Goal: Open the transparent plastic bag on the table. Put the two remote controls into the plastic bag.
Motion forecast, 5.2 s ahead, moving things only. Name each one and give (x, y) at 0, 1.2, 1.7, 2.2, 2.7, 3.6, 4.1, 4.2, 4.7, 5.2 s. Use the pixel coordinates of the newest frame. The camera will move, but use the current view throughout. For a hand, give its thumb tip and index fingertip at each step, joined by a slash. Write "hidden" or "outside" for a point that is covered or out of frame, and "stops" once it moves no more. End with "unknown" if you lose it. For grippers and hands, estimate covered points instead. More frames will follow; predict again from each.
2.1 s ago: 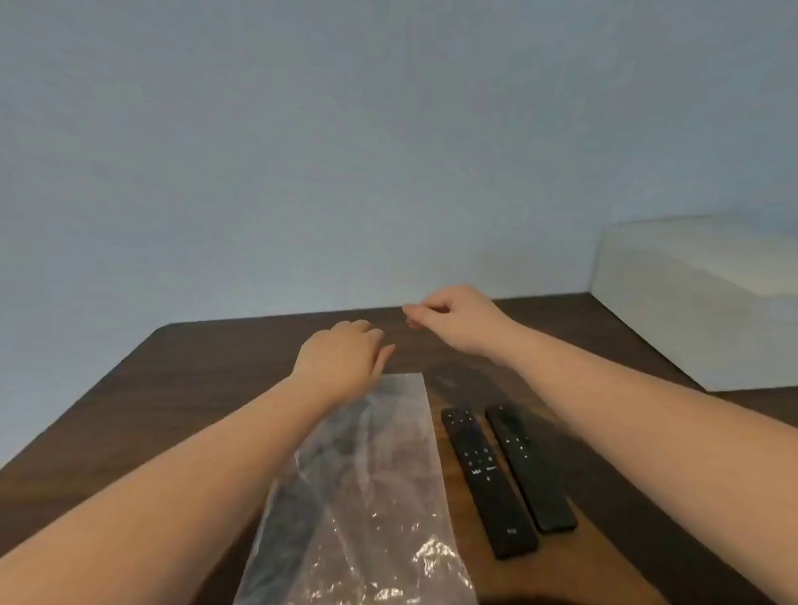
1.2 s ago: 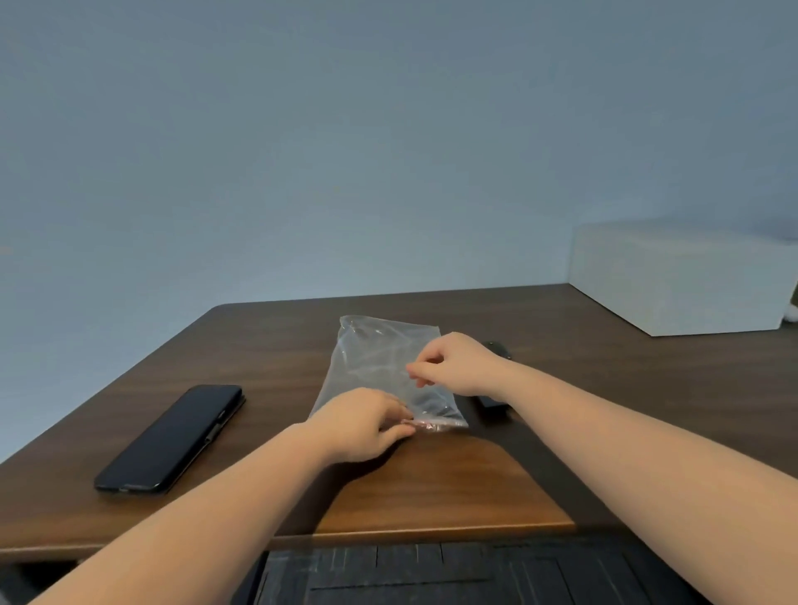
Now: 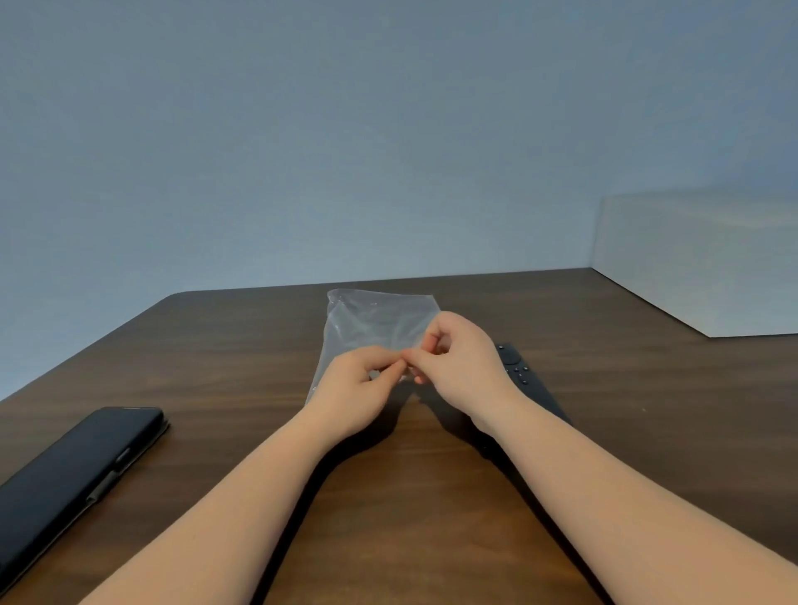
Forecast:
transparent plastic zip bag: (378, 332) (374, 329) (375, 334) (383, 327) (366, 331) (405, 329) stops
black remote control: (491, 418) (491, 418) (491, 418) (491, 418) (463, 376) (420, 363) (409, 383) (417, 389) (396, 379) (380, 353)
left hand: (403, 360)/(422, 365) (362, 361)/(399, 336) (326, 337)/(346, 292) (314, 330)/(327, 295) (341, 360)/(358, 326) (368, 382)/(405, 327) (359, 390)/(397, 339) stops
right hand: (411, 350)/(427, 355) (425, 355)/(408, 325) (432, 363)/(406, 351) (458, 342)/(441, 342) (452, 396)/(459, 359) (415, 358)/(419, 348) (389, 412)/(399, 370) (408, 435)/(398, 365) (393, 408)/(398, 369) (387, 376)/(398, 380)

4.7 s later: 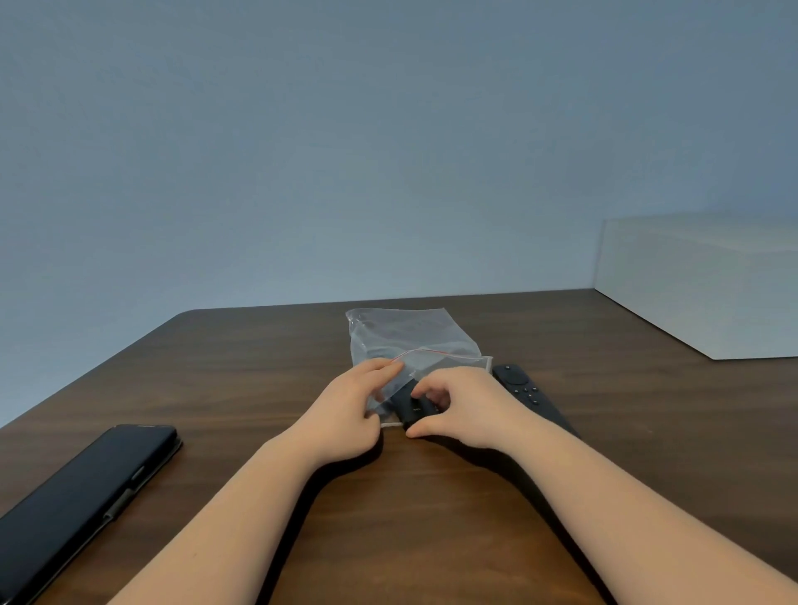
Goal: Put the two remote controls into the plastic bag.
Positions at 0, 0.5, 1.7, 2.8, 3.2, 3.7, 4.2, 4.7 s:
black remote control: (405, 399) (389, 373) (374, 340) stops
black remote control: (534, 400) (534, 400) (527, 394) (451, 385) (463, 404) (446, 378) (430, 363) (430, 353)
left hand: (369, 407)/(405, 355) (370, 408)/(405, 356) (394, 393)/(400, 351) (397, 402)/(409, 345) (395, 401)/(405, 348) (392, 401)/(405, 347) (379, 402)/(405, 351) (367, 405)/(410, 356)
right hand: (403, 428)/(407, 389) (396, 396)/(408, 400) (505, 406)/(524, 367) (448, 386)/(454, 388) (475, 460)/(461, 388) (442, 396)/(463, 400) (439, 383)/(438, 384) (456, 381)/(447, 380)

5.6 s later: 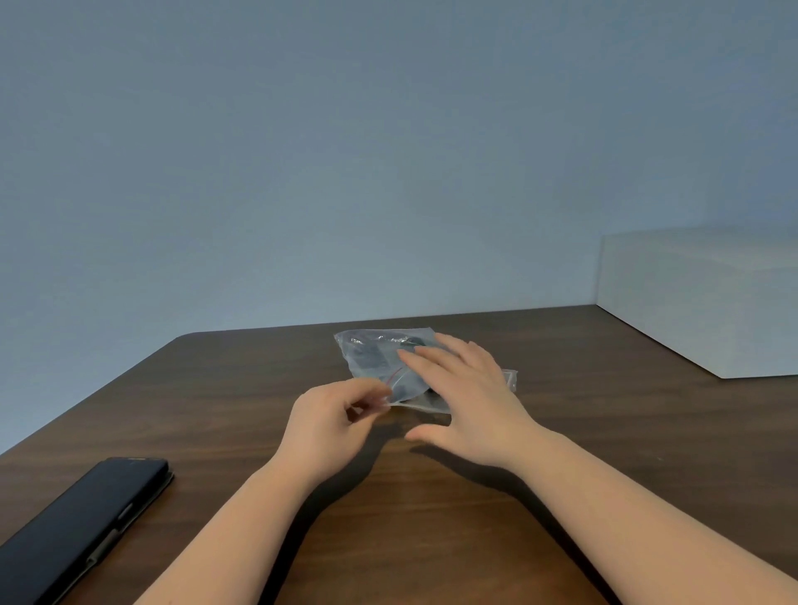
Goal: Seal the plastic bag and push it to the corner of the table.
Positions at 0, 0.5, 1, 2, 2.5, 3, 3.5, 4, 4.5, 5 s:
transparent plastic zip bag: (411, 369) (410, 369) (412, 369) (397, 371) (392, 372) (395, 375) (403, 396) (427, 393) (517, 365) (584, 342)
black remote control: (370, 358) (370, 358) (370, 358) (370, 358) (370, 358) (370, 358) (370, 358) (392, 376) (492, 339) (564, 318)
black remote control: (416, 351) (416, 351) (416, 351) (416, 351) (416, 351) (416, 351) (416, 351) (443, 365) (547, 336) (615, 315)
left hand: (389, 407)/(393, 389) (380, 409)/(388, 404) (385, 411)/(396, 406) (365, 399)/(373, 404) (325, 389)/(332, 393) (309, 396)/(314, 401) (367, 406)/(367, 391) (430, 420)/(401, 373) (529, 385)/(492, 349) (603, 359)/(562, 333)
right hand: (400, 427)/(398, 343) (412, 392)/(407, 387) (385, 406)/(381, 399) (418, 400)/(422, 413) (455, 382)/(453, 392) (509, 366)/(530, 387) (449, 416)/(444, 384) (470, 424)/(464, 392) (567, 385)/(561, 375) (645, 359)/(641, 358)

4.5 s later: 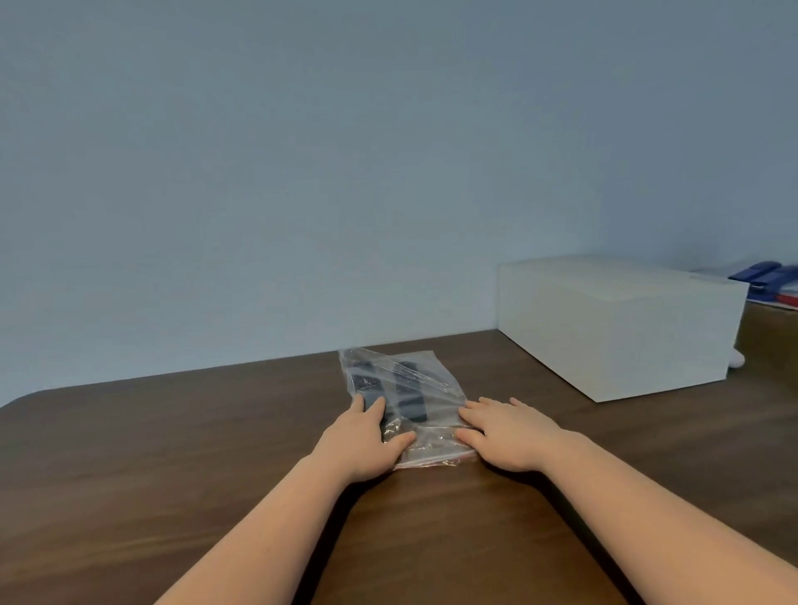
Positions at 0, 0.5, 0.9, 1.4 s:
transparent plastic zip bag: (409, 407) (477, 374) (492, 366) (490, 368)
black remote control: (369, 389) (449, 356) (469, 348) (471, 351)
black remote control: (410, 390) (487, 356) (506, 350) (509, 350)
left hand: (417, 431)/(386, 390) (494, 392)/(459, 365) (514, 383)/(477, 357) (482, 391)/(449, 389)
right hand: (456, 426)/(454, 412) (531, 389)/(528, 387) (524, 386)/(524, 390) (532, 386)/(532, 395)

